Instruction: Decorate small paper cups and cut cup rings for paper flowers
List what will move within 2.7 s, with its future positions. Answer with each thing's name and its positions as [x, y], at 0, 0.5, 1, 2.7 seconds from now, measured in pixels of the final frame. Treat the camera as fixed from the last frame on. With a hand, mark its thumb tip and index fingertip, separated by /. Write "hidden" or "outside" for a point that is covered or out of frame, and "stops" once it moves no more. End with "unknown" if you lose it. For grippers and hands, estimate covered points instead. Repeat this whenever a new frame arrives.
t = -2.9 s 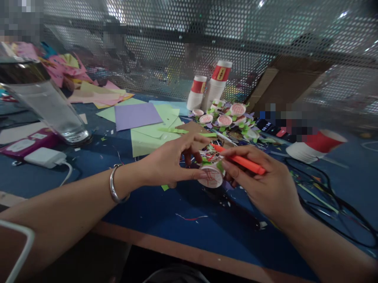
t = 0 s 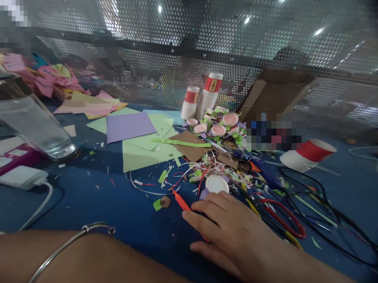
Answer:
orange marker pen: [188, 211] [190, 218] [190, 218] [264, 214]
shallow white paper cup base: [217, 186] [216, 186] hidden [193, 203]
right hand: [191, 244]/[183, 218] [217, 201]/[211, 193] unknown

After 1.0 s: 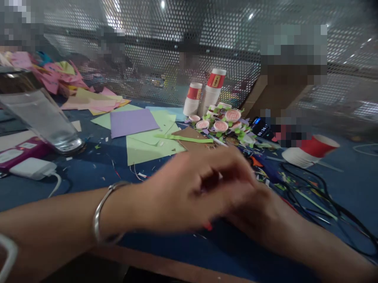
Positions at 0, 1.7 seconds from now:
orange marker pen: [207, 225] [268, 200]
left hand: [246, 195]/[245, 196] [203, 226]/[210, 182]

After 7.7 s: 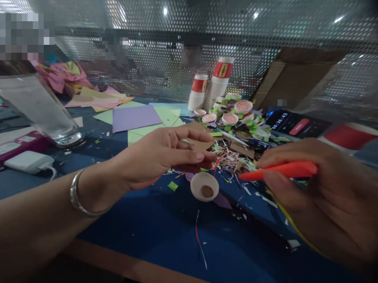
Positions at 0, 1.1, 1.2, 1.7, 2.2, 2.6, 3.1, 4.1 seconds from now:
orange marker pen: [279, 171] [245, 182] [243, 188] [242, 195] [242, 219] [237, 228] [230, 226] [238, 218]
shallow white paper cup base: [204, 187] [204, 188] [202, 187] [204, 201] [203, 202] [200, 202] [199, 202] [206, 205]
small brown cardboard disc: [207, 191] [207, 191] [203, 190] [203, 206] [201, 207] [201, 208] [205, 209] hidden
left hand: [206, 155]/[212, 140] [209, 204]/[217, 161] [203, 197]/[216, 162] [205, 212]/[225, 188] [205, 210]/[223, 184] [204, 212]/[221, 185] [200, 211]/[221, 185] [208, 211]/[208, 209]
right hand: [265, 169]/[261, 171] [228, 189]/[237, 190] [228, 197]/[236, 197] [233, 206]/[237, 208] [233, 214]/[210, 210] [232, 221]/[207, 217] [223, 220]/[215, 229] [230, 213]/[229, 226]

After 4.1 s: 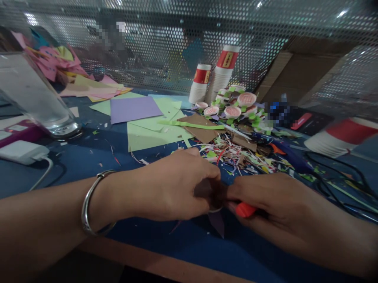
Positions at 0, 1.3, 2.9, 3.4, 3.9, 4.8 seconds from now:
orange marker pen: [245, 209] [249, 207] [241, 215] [275, 193] [269, 186] [257, 190]
left hand: [214, 202]/[213, 200] [202, 188]/[203, 187] [198, 186]/[202, 187] [181, 199]/[182, 213] [179, 196]/[200, 207] [180, 195]/[187, 210]
right hand: [236, 204]/[235, 216] [241, 202]/[228, 207] [235, 210]/[221, 217] [241, 195]/[229, 190] [239, 183]/[228, 179] [238, 181]/[238, 199]

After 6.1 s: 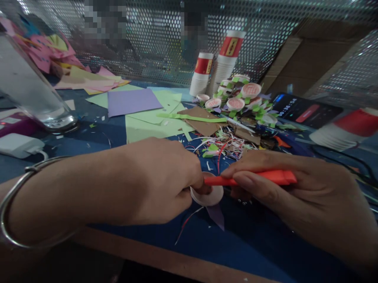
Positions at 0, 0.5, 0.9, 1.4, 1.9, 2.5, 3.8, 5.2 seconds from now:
orange marker pen: [250, 179] [302, 219] [258, 212] [248, 209] [255, 216] [263, 215] [289, 196] [270, 193]
shallow white paper cup base: [207, 189] [207, 193] [203, 192] [202, 193] [201, 194] [202, 196] [206, 193] [206, 189]
left hand: [192, 192]/[186, 205] [203, 181]/[208, 192] [225, 165]/[205, 193] [241, 162]/[223, 188] [248, 170]/[216, 197] [253, 181]/[216, 203] [201, 192]/[207, 191] [203, 219]/[208, 179]
right hand: [232, 175]/[223, 183] [264, 212]/[250, 212] [238, 218]/[224, 207] [228, 213]/[214, 204] [231, 209]/[221, 211] [244, 208]/[232, 216] [275, 204]/[265, 206] [244, 187]/[234, 189]

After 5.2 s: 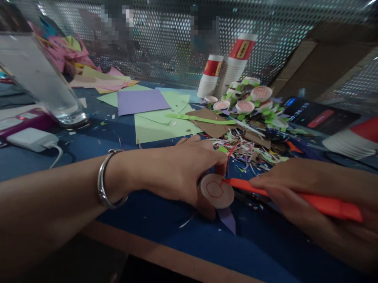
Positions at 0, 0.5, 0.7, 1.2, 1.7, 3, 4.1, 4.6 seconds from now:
orange marker pen: [292, 197] [266, 189] [270, 193] [268, 195] [265, 198] [285, 210] hidden [289, 191]
right hand: [263, 190]/[251, 192] [248, 189]/[239, 188] [250, 192]/[241, 194] [253, 199]/[238, 196] [251, 206]/[240, 208] [257, 202]/[255, 216] unknown

